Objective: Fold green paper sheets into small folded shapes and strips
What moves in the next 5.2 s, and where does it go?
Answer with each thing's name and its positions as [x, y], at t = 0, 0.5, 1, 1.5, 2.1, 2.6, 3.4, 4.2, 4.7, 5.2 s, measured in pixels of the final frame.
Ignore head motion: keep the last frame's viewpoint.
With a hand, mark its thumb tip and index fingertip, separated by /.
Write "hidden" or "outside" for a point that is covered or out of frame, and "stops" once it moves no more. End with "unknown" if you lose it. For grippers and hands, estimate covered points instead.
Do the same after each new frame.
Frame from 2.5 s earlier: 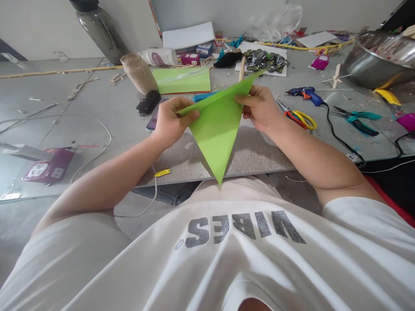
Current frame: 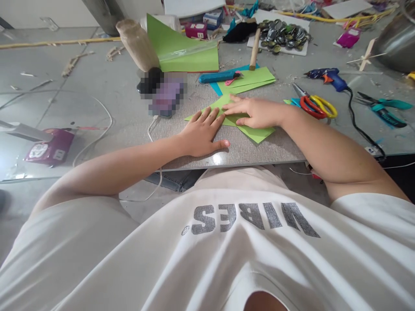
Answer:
green paper sheet: [230, 118] [232, 119] [231, 117] [233, 115] [233, 117] [235, 115] hidden [235, 114] [236, 114] [249, 115]
left hand: [231, 145]/[224, 115] [230, 148]/[230, 118] stops
right hand: [231, 128]/[220, 120] [228, 121]/[217, 100] [228, 121]/[221, 98] [228, 118]/[220, 97] [230, 109]/[225, 95] [234, 99]/[227, 98] [232, 102]/[226, 96] [253, 118]/[249, 122] [268, 138]/[265, 130] [278, 124]/[271, 115]

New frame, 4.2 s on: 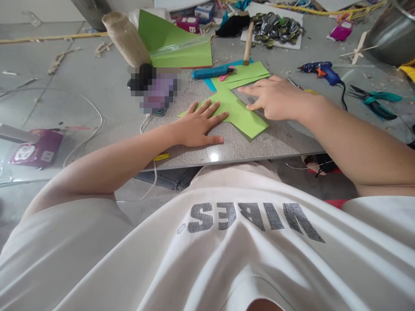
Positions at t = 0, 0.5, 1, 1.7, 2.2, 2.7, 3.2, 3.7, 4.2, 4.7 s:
green paper sheet: [230, 111] [231, 111] [243, 111] [242, 134] [225, 132] [222, 132] [220, 132] [218, 132] [221, 137] [221, 137]
small pink paper cutter: [226, 75] [226, 75] [226, 75] [226, 75] [226, 75] [226, 75] [223, 78] [225, 77] [234, 106] [230, 106]
left hand: [224, 140]/[228, 113] [224, 140]/[226, 111] [218, 144]/[219, 120] [227, 147]/[236, 122] [225, 133]/[222, 93] [228, 139]/[233, 130] [225, 144]/[231, 116] [225, 139]/[233, 118] [229, 147]/[234, 124] [228, 151]/[233, 125]
right hand: [248, 114]/[244, 119] [263, 134]/[260, 126] [272, 120]/[265, 110] [283, 140]/[266, 154] [273, 185]/[233, 140] [237, 182]/[226, 143] [215, 84]/[224, 84] [211, 83]/[226, 76] [232, 108]/[231, 110] [226, 106]/[229, 109]

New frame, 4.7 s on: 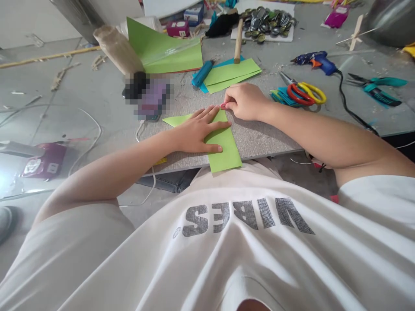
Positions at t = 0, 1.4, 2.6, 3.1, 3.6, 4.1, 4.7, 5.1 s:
small pink paper cutter: [224, 106] [224, 121] [229, 134] [236, 148] [241, 154] [241, 156] [225, 132] [237, 147]
left hand: [224, 151]/[229, 124] [224, 152]/[224, 113] [222, 146]/[224, 113] [222, 145]/[224, 113] [222, 145]/[224, 112] [222, 145]/[224, 112] [219, 145]/[219, 104] [220, 144]/[220, 107]
right hand: [220, 106]/[224, 109] [218, 125]/[225, 122] [225, 134]/[225, 137] [231, 154]/[235, 153] [235, 160]/[241, 161] [236, 166]/[240, 162] [222, 136]/[224, 135] [232, 151]/[234, 150]

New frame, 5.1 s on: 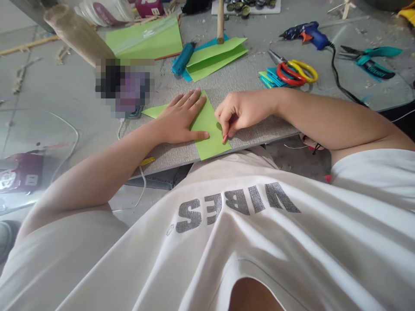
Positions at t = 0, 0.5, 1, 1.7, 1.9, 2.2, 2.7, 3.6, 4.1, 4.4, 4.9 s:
green paper sheet: [202, 124] [202, 124] [202, 121] [201, 120] [203, 122] [202, 122] [197, 111] [214, 107] [211, 112] [205, 119] [206, 133]
small pink paper cutter: [226, 138] [238, 154] [210, 114] [203, 80] [212, 46] [214, 64] [219, 60] stops
left hand: [210, 136]/[207, 95] [212, 137]/[207, 95] [213, 136]/[204, 80] [213, 138]/[204, 81] [198, 117]/[199, 81] [181, 124]/[197, 87] [190, 119]/[193, 81] [193, 118]/[197, 99] [189, 106]/[183, 88] [180, 95]/[178, 102] [196, 115]/[199, 112]
right hand: [223, 143]/[225, 141] [232, 158]/[238, 156] [204, 122]/[219, 114] [201, 87]/[209, 83] [202, 53]/[206, 60] [201, 75]/[205, 77] [201, 161]/[196, 149] [217, 94]/[214, 59] [196, 96]/[200, 81] [194, 92]/[194, 76] [212, 105]/[213, 101]

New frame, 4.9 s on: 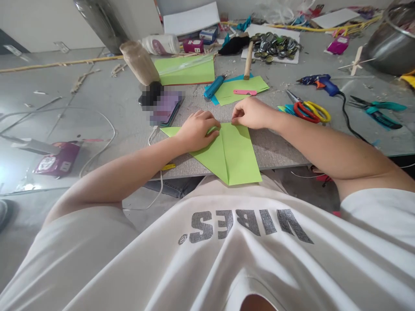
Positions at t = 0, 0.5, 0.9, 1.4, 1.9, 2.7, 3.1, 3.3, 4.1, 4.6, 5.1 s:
green paper sheet: [222, 149] [223, 148] [223, 146] [223, 146] [226, 141] [227, 139] [228, 140] [228, 139] [228, 136] [227, 135] [226, 131]
left hand: [216, 132]/[219, 130] [218, 138]/[219, 126] [217, 135]/[220, 124] [216, 135]/[220, 124] [217, 140]/[220, 118] [226, 148]/[221, 117] [227, 149]/[221, 117] [228, 148]/[219, 117] [224, 145]/[219, 114] [224, 144]/[218, 114] [224, 143]/[220, 119]
right hand: [231, 125]/[234, 123] [232, 119]/[232, 118] [231, 118]/[229, 118] [229, 120]/[229, 119] [233, 115]/[237, 111] [236, 115]/[236, 112] [242, 117]/[239, 118] [242, 120]/[238, 122] [243, 122]/[241, 122] [243, 122]/[243, 122] [237, 121]/[239, 122]

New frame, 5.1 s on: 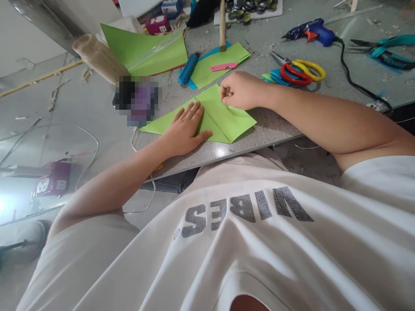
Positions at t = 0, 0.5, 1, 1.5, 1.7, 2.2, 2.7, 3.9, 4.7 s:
green paper sheet: [212, 117] [213, 117] [212, 116] [211, 118] [212, 118] [212, 116] [212, 116] [214, 112] [216, 104]
right hand: [222, 104]/[224, 104] [223, 106]/[224, 106] [224, 112]/[230, 108] [230, 116]/[231, 112] [237, 117]/[236, 113] [213, 101]/[228, 89] [222, 116]/[232, 102] [228, 127]/[233, 118] [240, 125]/[242, 116]

